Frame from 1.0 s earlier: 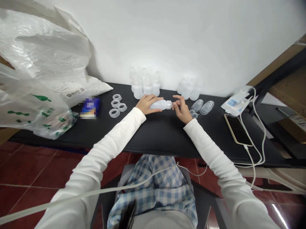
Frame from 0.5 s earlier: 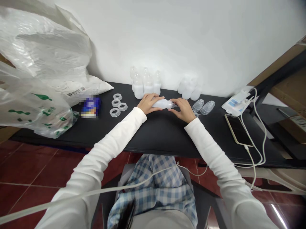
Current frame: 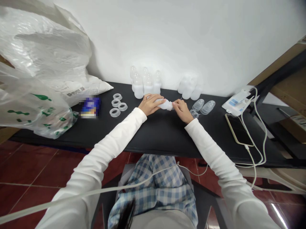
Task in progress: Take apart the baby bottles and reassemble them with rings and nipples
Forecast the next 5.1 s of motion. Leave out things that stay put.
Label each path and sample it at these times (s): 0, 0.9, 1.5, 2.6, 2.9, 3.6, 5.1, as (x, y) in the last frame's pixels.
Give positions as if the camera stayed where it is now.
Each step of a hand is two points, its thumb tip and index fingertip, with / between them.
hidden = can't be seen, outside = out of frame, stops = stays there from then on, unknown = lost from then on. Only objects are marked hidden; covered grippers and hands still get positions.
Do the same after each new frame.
translucent baby bottle: (161, 104) (162, 102) (160, 101) (163, 109) (164, 108) (127, 88) (128, 91)
screw ring with nipple: (170, 106) (172, 102) (169, 99) (173, 108) (173, 107) (125, 81) (126, 83)
clear dome cap: (199, 104) (199, 104) (200, 95) (178, 107) (178, 107) (125, 77) (124, 76)
translucent screw ring: (123, 106) (123, 106) (123, 106) (123, 106) (123, 106) hidden (162, 102)
clear silicone nipple: hidden hidden (179, 102) hidden hidden (178, 103) (168, 106)
left hand: (160, 105)/(165, 101) (163, 107)/(165, 98) (162, 106)/(160, 96) (166, 114)/(167, 103) (166, 113)/(167, 102) (131, 91)/(122, 85) (162, 91)/(163, 100)
right hand: (171, 104)/(169, 108) (178, 102)/(177, 100) (196, 91)/(198, 91) (175, 102)/(181, 106) (176, 99)/(180, 106) (177, 105)/(178, 101) (170, 104)/(171, 101)

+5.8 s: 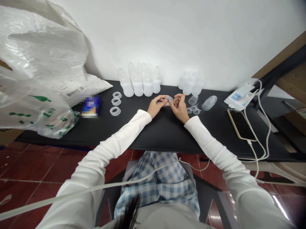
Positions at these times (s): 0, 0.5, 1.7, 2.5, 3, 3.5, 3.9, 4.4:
left hand: (169, 101)/(169, 97) (168, 102)/(168, 100) (168, 103)/(163, 102) stops
right hand: (168, 100)/(173, 98) (166, 101)/(169, 103) (166, 102)/(169, 103) (167, 102)/(170, 99) (167, 99)/(171, 100) (168, 98)/(170, 101) stops

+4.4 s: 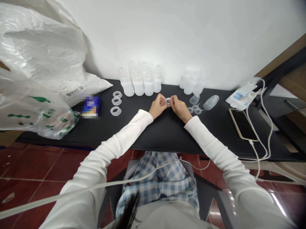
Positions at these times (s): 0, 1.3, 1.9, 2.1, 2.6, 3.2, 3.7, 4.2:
translucent screw ring: (168, 101) (168, 101) (169, 102) (168, 102) (168, 102) (169, 102) (169, 103) (203, 91)
clear silicone nipple: (168, 104) (168, 104) (169, 105) (168, 105) (168, 105) (169, 101) (171, 99) (205, 89)
left hand: (169, 104)/(165, 101) (169, 103)/(164, 101) (170, 101)/(165, 102) (169, 101)/(164, 102) (169, 102)/(164, 103) (171, 104)/(165, 102) (169, 103)/(165, 100) (183, 94)/(179, 89)
right hand: (168, 100)/(170, 102) (168, 100)/(171, 101) (168, 100)/(171, 102) (168, 100)/(171, 102) (167, 102)/(170, 103) (167, 102)/(172, 102) (170, 101)/(170, 99) (200, 87)/(203, 88)

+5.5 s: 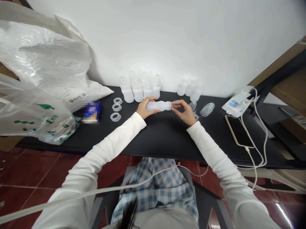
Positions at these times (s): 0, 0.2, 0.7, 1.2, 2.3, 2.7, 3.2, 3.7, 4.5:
translucent screw ring: (169, 106) (169, 108) (169, 109) (167, 106) (171, 111) (168, 106) (166, 105) (166, 105) (171, 116)
translucent baby bottle: (157, 106) (157, 109) (157, 108) (156, 106) (162, 110) (159, 107) (156, 107) (155, 108) (161, 115)
clear dome cap: (193, 106) (193, 106) (193, 106) (193, 106) (193, 106) (191, 104) (189, 102) (173, 104) (176, 115)
left hand: (160, 111)/(157, 99) (160, 108)/(156, 105) (160, 111)/(156, 104) (159, 109)/(156, 101) (162, 115)/(164, 107) (160, 113)/(159, 103) (159, 112)/(156, 102) (160, 110)/(157, 104) (165, 121)/(164, 111)
right hand: (171, 109)/(172, 104) (172, 109)/(171, 110) (172, 108)/(171, 110) (170, 110)/(169, 104) (170, 113)/(168, 109) (182, 100)/(179, 101) (190, 99)/(189, 97) (174, 106)/(172, 100) (174, 106)/(174, 113)

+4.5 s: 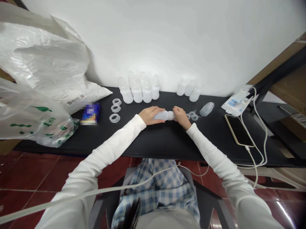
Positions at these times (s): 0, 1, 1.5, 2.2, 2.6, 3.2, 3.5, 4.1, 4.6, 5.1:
translucent screw ring: (171, 116) (136, 95) stops
translucent baby bottle: (161, 115) (137, 102) stops
clear dome cap: (175, 115) (135, 87) stops
translucent screw ring: (115, 118) (115, 118) (153, 122) (164, 103) (166, 104) (168, 105) (167, 106) stops
clear silicone nipple: hidden hidden (184, 110) (166, 105) (167, 105) (168, 108) (167, 109) stops
left hand: (165, 121)/(164, 111) (139, 107)/(128, 99) (155, 124)/(154, 118) (163, 99)/(160, 102) (165, 100)/(162, 102) (170, 104)/(168, 104) (167, 106)/(167, 106) (167, 107)/(163, 104) (167, 109)/(164, 105) (168, 107)/(166, 107)
right hand: (174, 106)/(174, 114) (185, 112)/(186, 114) (187, 112)/(182, 110) (167, 103)/(167, 103) (168, 103)/(169, 103) (168, 105)/(168, 104) (166, 106)/(167, 104) (167, 106)/(167, 106) (167, 106)/(168, 107) (167, 106)/(169, 109)

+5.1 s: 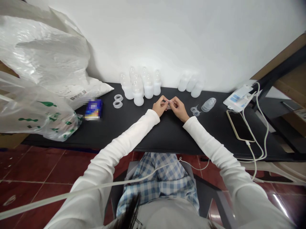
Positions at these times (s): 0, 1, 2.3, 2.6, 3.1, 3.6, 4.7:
translucent screw ring: (168, 103) (168, 101) (170, 100) (169, 102) (191, 96) (187, 89) (171, 103)
clear silicone nipple: (168, 106) (169, 103) (169, 103) (171, 101) (193, 94) (190, 88) (176, 103)
translucent baby bottle: (183, 83) (183, 83) (183, 83) (183, 83) (182, 85) (180, 93) (159, 104)
left hand: (170, 103)/(167, 103) (168, 104)/(165, 100) (170, 99)/(165, 100) (172, 100)/(168, 98) (181, 90)/(179, 85) (180, 99)/(176, 94) (156, 94)/(156, 100)
right hand: (169, 101)/(171, 105) (167, 102)/(169, 102) (170, 100)/(172, 98) (173, 97)/(170, 99) (185, 94)/(188, 95) (188, 92)/(186, 88) (174, 104)/(172, 100)

